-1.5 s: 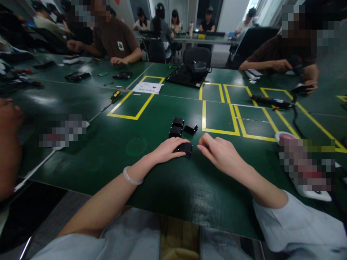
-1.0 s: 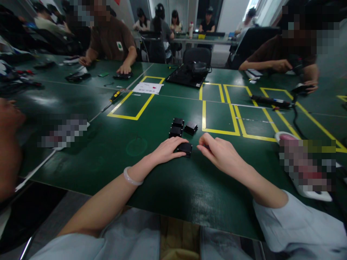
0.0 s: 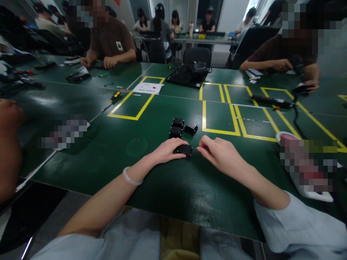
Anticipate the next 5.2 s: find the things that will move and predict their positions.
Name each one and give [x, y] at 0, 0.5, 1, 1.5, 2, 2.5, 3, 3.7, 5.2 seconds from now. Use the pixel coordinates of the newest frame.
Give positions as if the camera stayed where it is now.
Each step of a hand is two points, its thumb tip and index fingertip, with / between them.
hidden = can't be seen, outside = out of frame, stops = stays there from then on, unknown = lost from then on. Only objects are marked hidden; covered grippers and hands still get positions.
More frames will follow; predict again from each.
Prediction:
right hand: [199, 149]/[202, 150] [200, 150]/[202, 151] [199, 151]/[202, 152] [198, 153]/[201, 152] [200, 150]/[202, 151] [200, 151]/[202, 149] [202, 153]/[202, 152] [204, 153]/[203, 153] [200, 151]/[202, 151]

